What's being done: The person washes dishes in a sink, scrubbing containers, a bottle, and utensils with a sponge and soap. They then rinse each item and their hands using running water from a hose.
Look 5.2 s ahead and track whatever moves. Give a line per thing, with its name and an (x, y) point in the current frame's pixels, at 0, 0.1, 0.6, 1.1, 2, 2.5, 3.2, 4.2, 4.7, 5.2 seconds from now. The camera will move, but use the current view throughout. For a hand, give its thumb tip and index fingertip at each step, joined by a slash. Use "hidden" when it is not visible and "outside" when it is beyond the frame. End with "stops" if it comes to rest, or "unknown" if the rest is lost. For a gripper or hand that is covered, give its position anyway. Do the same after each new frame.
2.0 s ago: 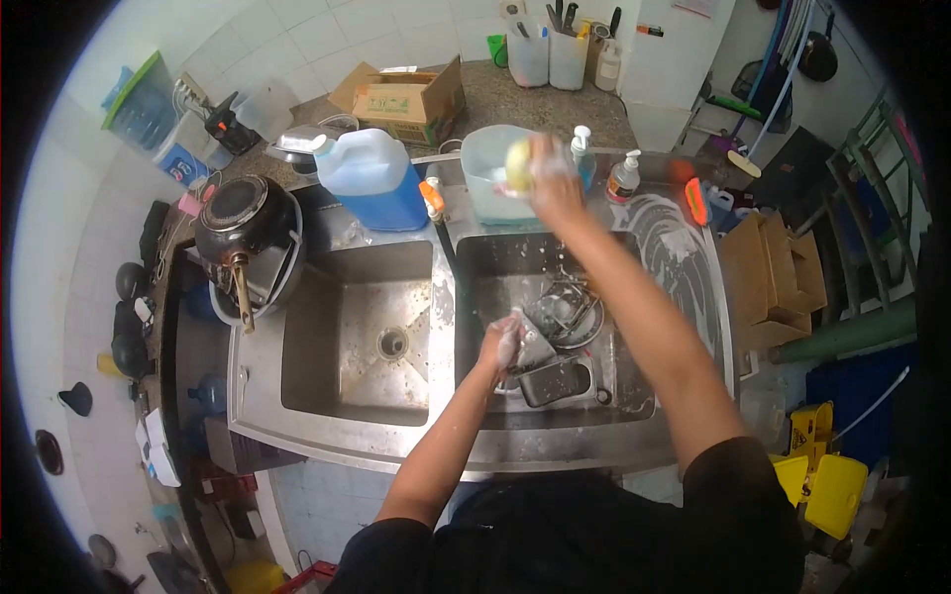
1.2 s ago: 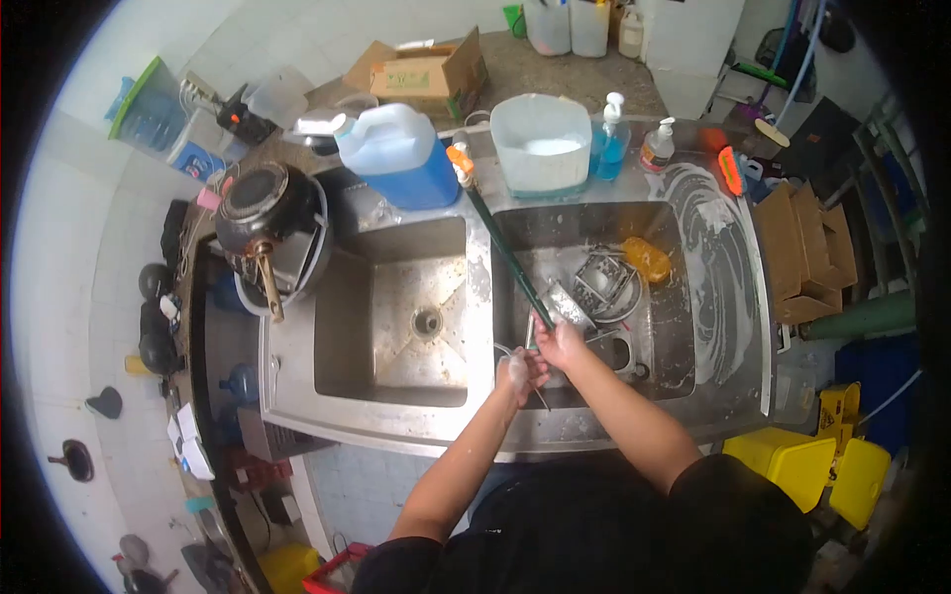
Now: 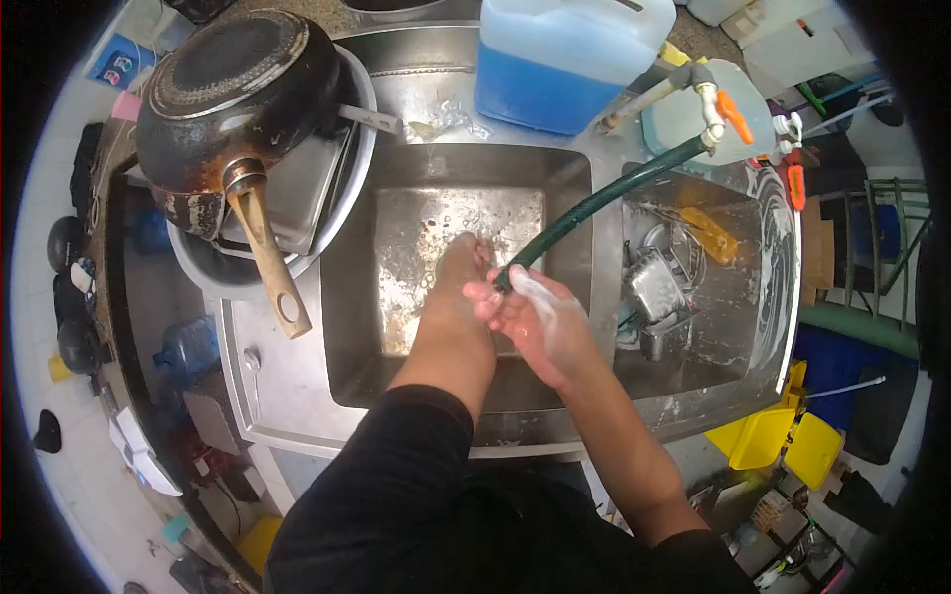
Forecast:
metal spoon: hidden hidden hidden (511, 260) (499, 289) (498, 288) hidden (455, 358) hidden hidden
metal spoon: (254, 377) (254, 377) (254, 377) (254, 377) (254, 377) (281, 349) hidden (458, 378) hidden hidden
left hand: (484, 235)/(492, 237) (468, 228)/(473, 227) (500, 271)/(496, 267) (509, 268)/(512, 266) (462, 274)/(458, 268) (288, 357)/(282, 358) (523, 265)/(535, 274) (455, 310)/(462, 308) (210, 255)/(253, 252) (250, 320)/(256, 307)
right hand: (522, 272)/(496, 275) (539, 277)/(509, 282) (513, 275)/(499, 275) (513, 269)/(504, 274) (500, 250)/(492, 253) (512, 243)/(495, 246) (539, 262)/(549, 247) (557, 270)/(542, 269) (509, 259)/(506, 255) (662, 269)/(676, 270)

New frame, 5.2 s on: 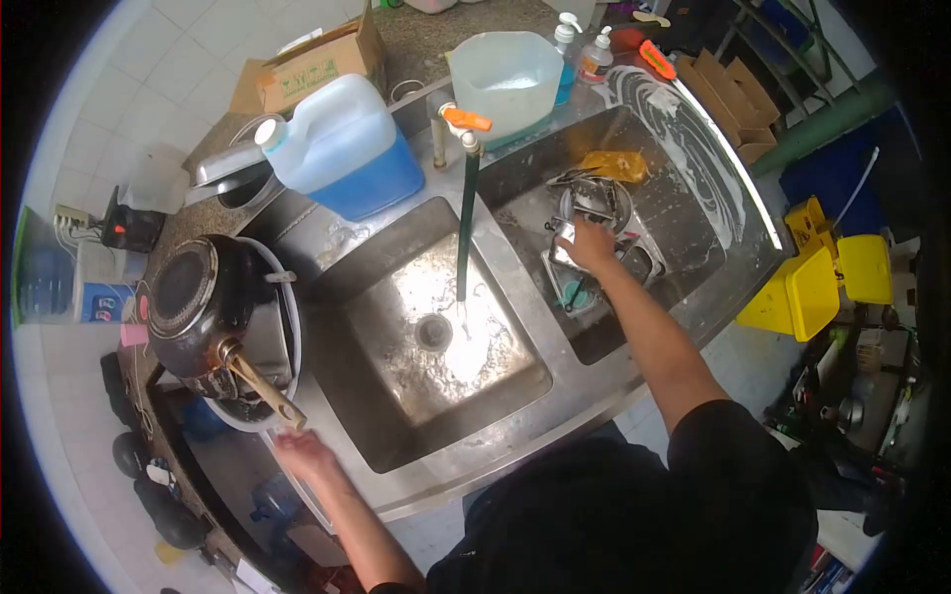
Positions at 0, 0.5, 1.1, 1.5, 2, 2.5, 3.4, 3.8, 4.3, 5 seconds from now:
rectangular steel container: (571, 244) (452, 353) (453, 321) (448, 334) (452, 327) (436, 307) (444, 306) (458, 327) (439, 304) (445, 317)
left hand: (278, 433)/(280, 424) (421, 348)/(445, 336) (475, 329)/(470, 331) (435, 355)/(431, 353) (447, 344)/(445, 340) (458, 334)/(460, 322) (445, 336)/(434, 330) (449, 347)/(433, 334) (453, 327)/(457, 321) (431, 336)/(427, 331)
right hand: (563, 231)/(580, 222) (456, 317)/(467, 318) (462, 307)/(484, 288) (470, 323)/(473, 312) (449, 341)/(453, 341) (437, 302)/(447, 299) (449, 332)/(453, 325) (448, 311)/(447, 304) (433, 318)/(437, 325) (433, 338)/(435, 333)

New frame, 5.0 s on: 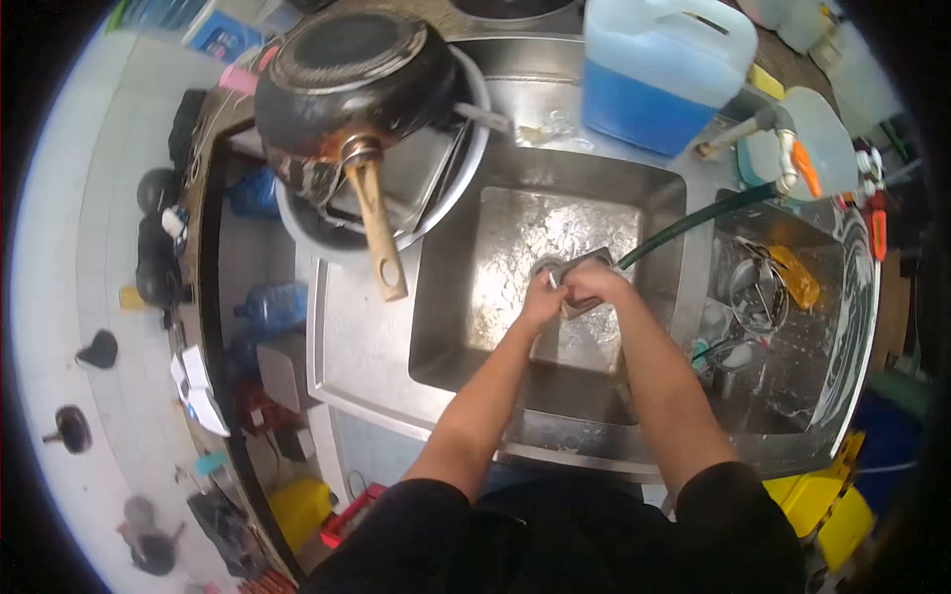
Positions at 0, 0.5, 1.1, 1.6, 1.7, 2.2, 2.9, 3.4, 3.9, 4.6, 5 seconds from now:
rectangular steel container: (584, 279) (427, 319) (341, 306) (347, 299) stops
rectangular steel container: (736, 367) (736, 367) (736, 367) (736, 367) (736, 367) (736, 360) (566, 310) (587, 272) (570, 293) (591, 289) (578, 311)
teal bottle lid: (700, 353) (700, 353) (686, 375) (589, 320) (598, 303) (617, 277) (459, 318) (340, 231) stops
left hand: (564, 288)/(562, 280) (409, 368)/(414, 346) (370, 343)/(368, 338) (593, 300)/(596, 297) (600, 285)/(593, 282) (622, 259)/(608, 263) (453, 323)/(452, 321) (287, 278)/(292, 280) (534, 272)/(547, 286) (591, 299)/(603, 282) (583, 288)/(575, 296)
right hand: (562, 290)/(564, 286) (601, 319)/(603, 312) (687, 363)/(691, 352) (591, 289)/(598, 276) (621, 266)/(639, 260) (721, 369)/(724, 367) (599, 305)/(600, 300) (608, 252)/(608, 267) (620, 261)/(623, 254) (612, 269)/(610, 285) (604, 278)/(602, 292)

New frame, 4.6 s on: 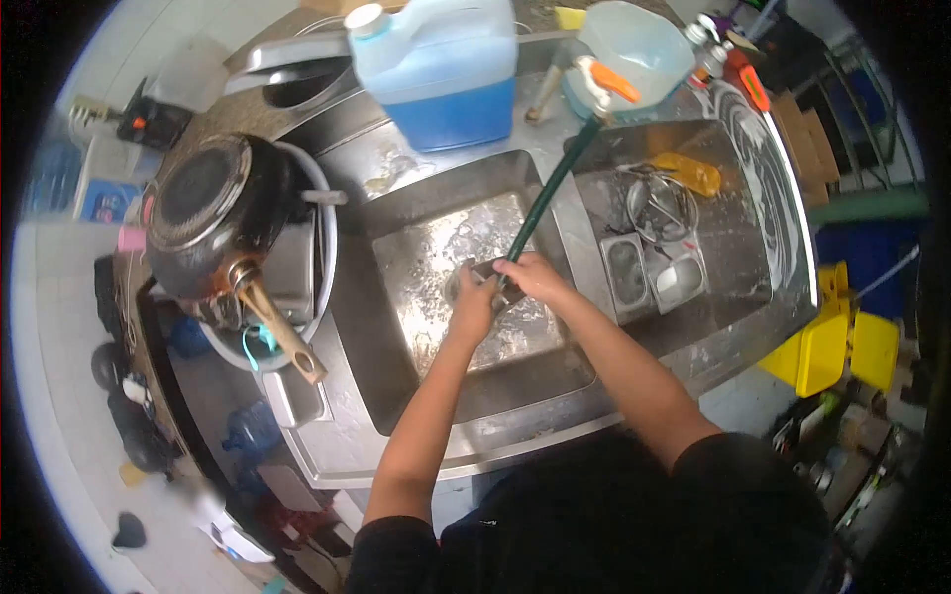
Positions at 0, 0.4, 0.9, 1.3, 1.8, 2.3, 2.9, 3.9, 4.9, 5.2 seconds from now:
rectangular steel container: (498, 285) (501, 308) (500, 315) (523, 290) (486, 308) (354, 419) (271, 401) (296, 401) stops
rectangular steel container: (626, 273) (626, 273) (626, 273) (626, 273) (622, 266) (633, 250) (582, 241) (489, 275) (487, 275) (486, 306)
left hand: (493, 297)/(497, 277) (485, 290)/(485, 300) (505, 306)/(497, 305) (507, 320)/(505, 314) (450, 318)/(465, 328) (349, 448)/(361, 439) (284, 429)/(278, 429) (469, 301)/(495, 301) (496, 312)/(498, 307) (456, 299)/(465, 296)
right hand: (496, 263)/(503, 277) (489, 275)/(495, 287) (490, 277)/(498, 287) (490, 271)/(504, 275) (609, 288)/(610, 285) (659, 250)/(651, 254) (608, 240)/(589, 233) (510, 276)/(505, 278) (485, 270)/(500, 272) (493, 277)/(502, 280)

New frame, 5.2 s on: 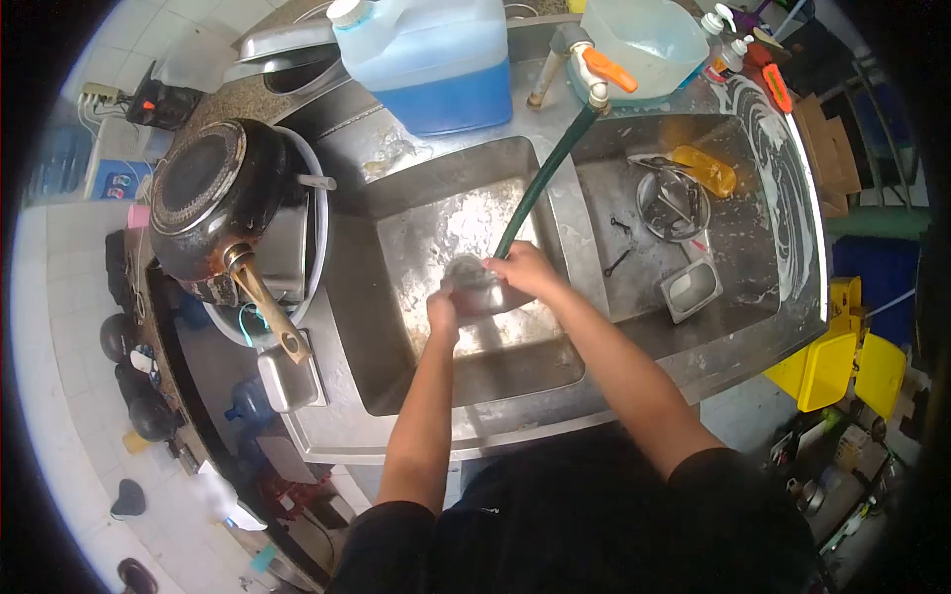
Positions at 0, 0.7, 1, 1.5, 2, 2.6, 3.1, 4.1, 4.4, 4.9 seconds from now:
rectangular steel container: (481, 293) (484, 268) (489, 269) (495, 254) (509, 246) (512, 245) (486, 253) (509, 302) (482, 291) (475, 327)
left hand: (450, 285)/(460, 282) (491, 303)/(496, 302) (489, 313)/(497, 308) (497, 301)/(500, 295) (500, 292)/(501, 288) (504, 285)/(506, 282) (488, 290)/(491, 286) (496, 289)/(492, 281) (492, 327)/(492, 322) (442, 321)/(442, 319)
right hand: (486, 266)/(496, 268) (477, 253)/(494, 257) (481, 272)/(498, 273) (477, 279)/(497, 286) (479, 260)/(491, 245) (475, 252)/(484, 249) (474, 240)/(477, 236) (475, 278)/(486, 288) (482, 248)/(500, 259) (495, 291)/(501, 277)

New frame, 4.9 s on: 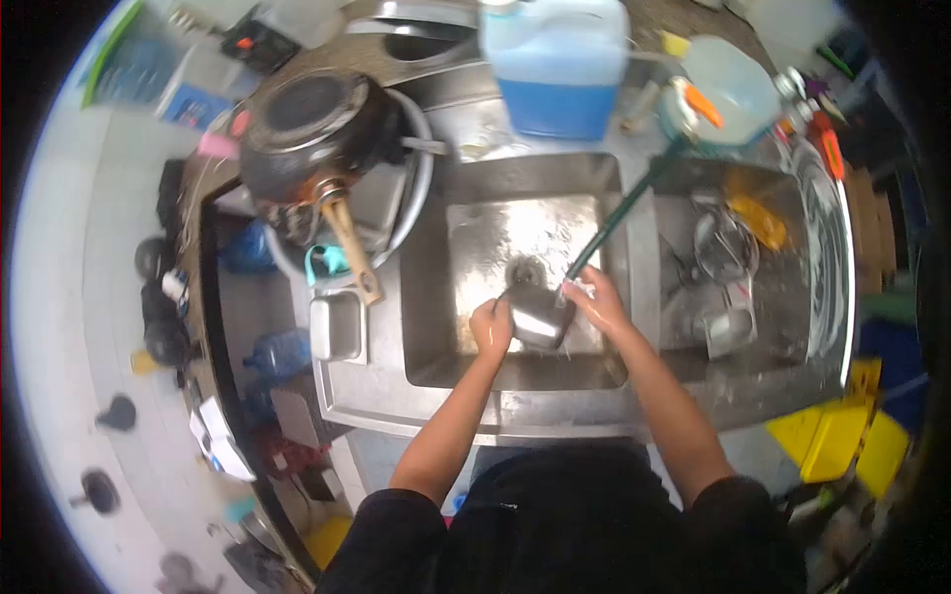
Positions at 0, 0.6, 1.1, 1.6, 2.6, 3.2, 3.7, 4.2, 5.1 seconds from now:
green hose: (624, 208) (628, 191) (628, 191) (628, 191) (618, 187) (625, 197) (620, 195) stops
rectangular steel container: (536, 316) (320, 369) (322, 335) stops
rectangular steel container: (728, 331) (728, 331) (728, 331) (731, 326) (504, 302) (542, 274) (548, 260) (516, 268) (558, 283)
left hand: (505, 305)/(504, 305) (318, 378)/(321, 362) (323, 348)/(322, 345) (453, 343)/(446, 342) (467, 296)/(478, 303) (518, 263)/(529, 263) (521, 256)/(536, 257) (501, 272)/(509, 271) (539, 291)/(549, 284)
right hand: (564, 285)/(570, 275) (325, 378)/(326, 317) (342, 338)/(358, 320) (706, 328)/(707, 328) (564, 222)/(563, 224) (568, 248)/(577, 249) (545, 271)/(583, 238) (557, 242)/(552, 265) (560, 243)/(561, 249)

